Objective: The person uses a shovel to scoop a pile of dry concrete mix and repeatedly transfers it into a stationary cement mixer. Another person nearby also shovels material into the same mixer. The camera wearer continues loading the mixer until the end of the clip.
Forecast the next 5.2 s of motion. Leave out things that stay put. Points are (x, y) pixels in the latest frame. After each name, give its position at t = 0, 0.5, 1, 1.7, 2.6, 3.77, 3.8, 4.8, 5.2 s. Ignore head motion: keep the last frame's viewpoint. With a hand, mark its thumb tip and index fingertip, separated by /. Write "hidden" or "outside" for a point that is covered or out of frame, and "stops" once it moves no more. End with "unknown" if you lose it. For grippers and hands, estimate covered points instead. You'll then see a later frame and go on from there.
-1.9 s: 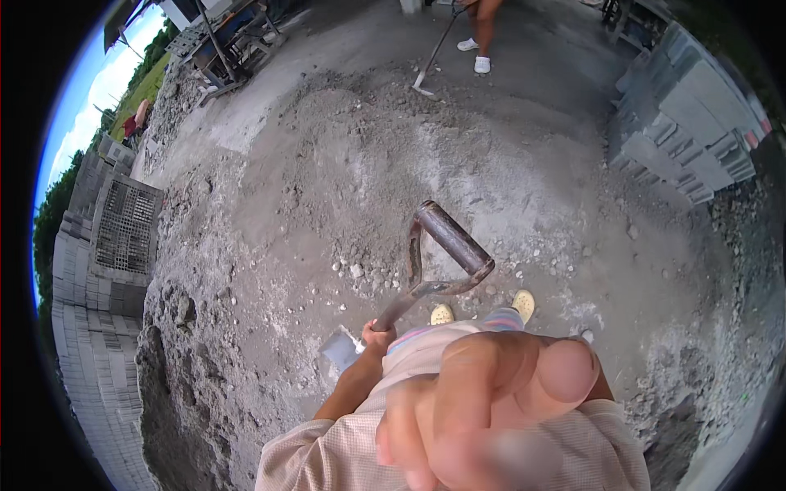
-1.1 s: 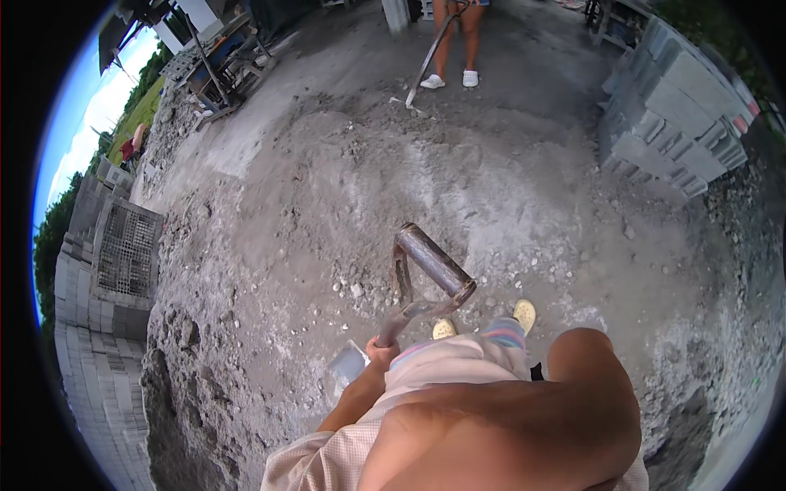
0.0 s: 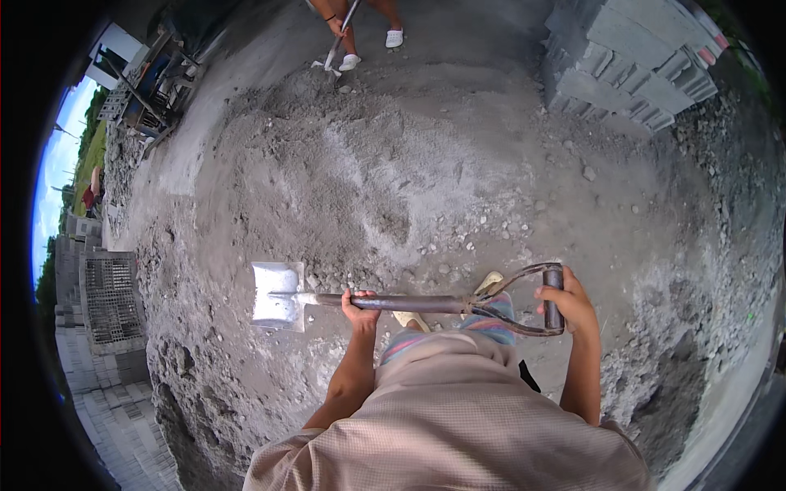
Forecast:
metal shovel with D-grip handle: (399, 303) (483, 264) (512, 253) (441, 154) (417, 156) (447, 210) (447, 210) (456, 155) (469, 144)
left hand: (347, 291)/(354, 296) (460, 249)/(461, 258) (535, 265)/(530, 273) (444, 163)/(443, 167) (408, 143)/(405, 148) (455, 219)/(453, 221) (453, 220)/(451, 222) (455, 165)/(452, 168) (463, 155)/(463, 166)
right hand: (543, 286)/(549, 278) (634, 318)/(625, 333) (636, 404)/(623, 414) (539, 247)/(529, 261) (532, 246)/(523, 254) (550, 312)/(536, 327) (547, 314)/(534, 330) (561, 221)/(564, 230) (571, 195)/(577, 198)

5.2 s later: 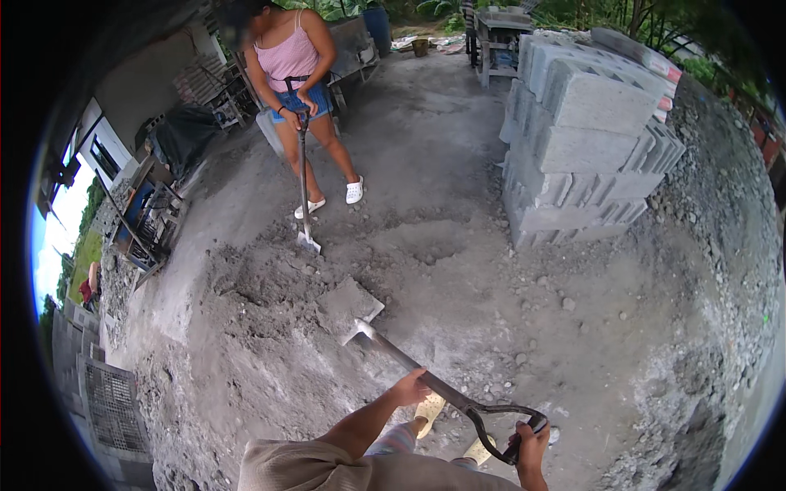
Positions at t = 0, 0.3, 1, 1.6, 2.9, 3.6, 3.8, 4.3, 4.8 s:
metal shovel with D-grip handle: (421, 374) (413, 361) (390, 356) (365, 353) (202, 427) (159, 394) (150, 386) (139, 342) (114, 311)
left hand: (422, 370)/(424, 379) (368, 388)/(370, 392) (372, 364)/(376, 364) (372, 363)/(379, 372) outside outside (227, 489)/(232, 488) (180, 437)/(184, 438) (174, 436)/(175, 436)
right hand: (522, 426)/(532, 421) (518, 415)/(529, 406) (498, 411)/(513, 400) (466, 419)/(487, 406) (222, 461)/(224, 456) (168, 421)/(172, 416) (158, 408)/(162, 408) (144, 356)/(144, 355) (102, 289)/(105, 291)

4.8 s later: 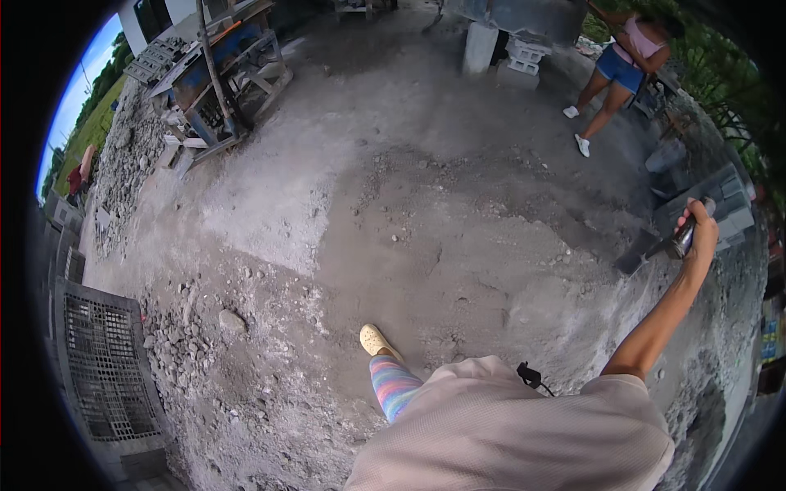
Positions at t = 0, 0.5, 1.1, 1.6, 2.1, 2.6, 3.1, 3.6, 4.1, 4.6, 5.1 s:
metal shovel with D-grip handle: (664, 244) (586, 203) (463, 73) (356, 69) (308, 85) (270, 101) (288, 97) (309, 88) (258, 113) (258, 99) (254, 136)
left hand: (362, 455)/(365, 455) (238, 245)/(240, 248) (240, 194)/(241, 203) (307, 89)/(307, 95) (315, 81)/(313, 85) (285, 131)/(278, 134) (284, 106)/(279, 106) (328, 106)/(327, 107) (263, 143)/(265, 146) (263, 134)/(264, 132) (249, 144)/(249, 143)
right hand: (692, 198)/(689, 205) (640, 136)/(640, 145) outside outside (296, 41)/(301, 47) (218, 67)/(223, 68) (205, 97)/(211, 93) (251, 90)/(252, 90) (206, 78)/(203, 80) (215, 58)/(211, 65) (182, 112)/(180, 115)

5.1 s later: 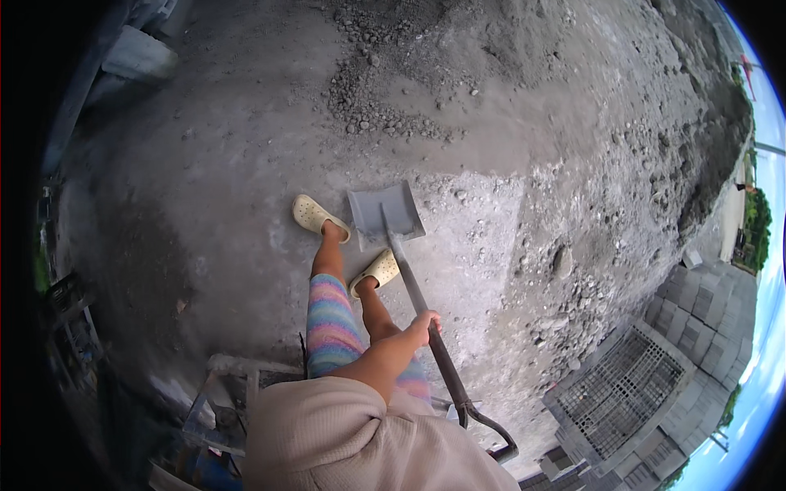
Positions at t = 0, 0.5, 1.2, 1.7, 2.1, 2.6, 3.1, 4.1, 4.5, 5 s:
metal shovel with D-grip handle: (425, 317) (409, 284) (374, 121) (374, 108) (358, 104) (350, 107) (346, 115) outside hidden (270, 27)
left hand: (438, 317)/(436, 319) (423, 308)/(420, 312) (319, 268)/(319, 268) (261, 183)/(261, 187) (330, 100)/(326, 105) (361, 109)/(357, 117) (357, 118)/(352, 119) outside unknown
right hand: (480, 458)/(482, 457) (452, 402)/(451, 407) (406, 200)/(402, 209) (451, 217)/(425, 215) (422, 233)/(399, 231) (412, 238)/(390, 234) (387, 270)/(372, 252) (327, 39)/(298, 56) unknown

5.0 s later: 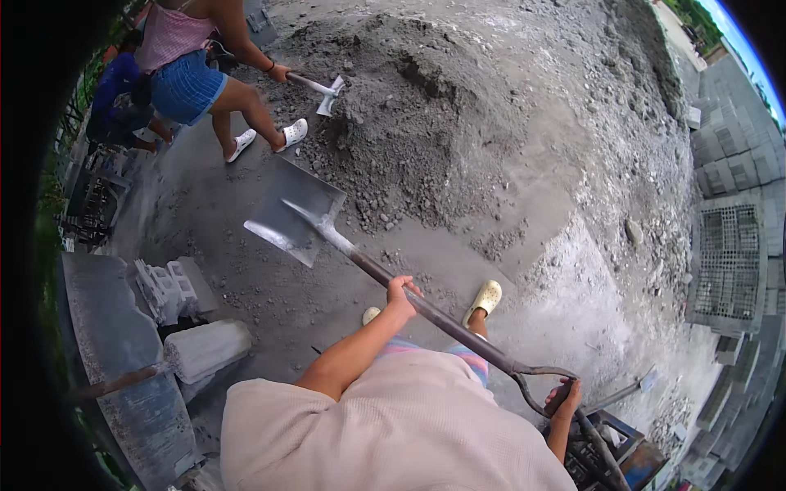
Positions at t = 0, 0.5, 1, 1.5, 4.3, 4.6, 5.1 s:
metal shovel with D-grip handle: (415, 300) (504, 274) (541, 280) (476, 214) (500, 268) (538, 305) (484, 228)
left hand: (407, 278)/(404, 282) (502, 261)/(499, 266) (549, 277)/(547, 281) (474, 203)/(471, 206) (493, 254)/(489, 258) (543, 302)/(539, 306) (484, 224)/(481, 228)
right hand: (580, 379)/(561, 381) (622, 369)/(604, 379) (632, 351)/(616, 362) (569, 307)/(552, 310) (611, 369)/(594, 378) (635, 415)/(616, 422) (579, 312)/(567, 318)

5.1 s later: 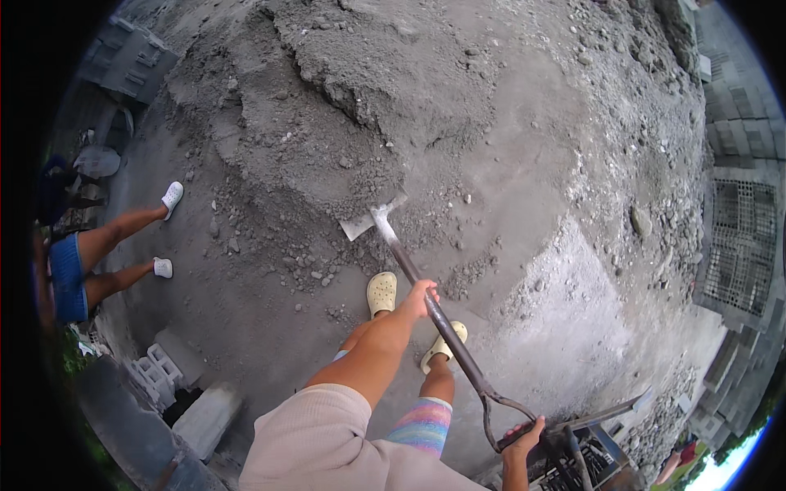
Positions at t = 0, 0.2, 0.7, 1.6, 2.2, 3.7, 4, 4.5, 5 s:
metal shovel with D-grip handle: (430, 303) (411, 319) (460, 375) (306, 392) (135, 466) (453, 393) (360, 288) (376, 326) (468, 408)
left hand: (435, 283)/(432, 288) (418, 302)/(413, 303) (465, 355)/(461, 355) (314, 384)/(315, 386) (115, 430)/(119, 436) (469, 384)/(464, 386) (360, 263)/(359, 272) (378, 308)/(374, 311) (477, 393)/(474, 395)
right hand: (546, 420)/(528, 428) (501, 442)/(484, 446) (555, 472)/(540, 475) (505, 448)/(500, 457) outside/(177, 486) outside (488, 396)/(471, 406) (487, 425)/(473, 430) (585, 484)/(569, 489)

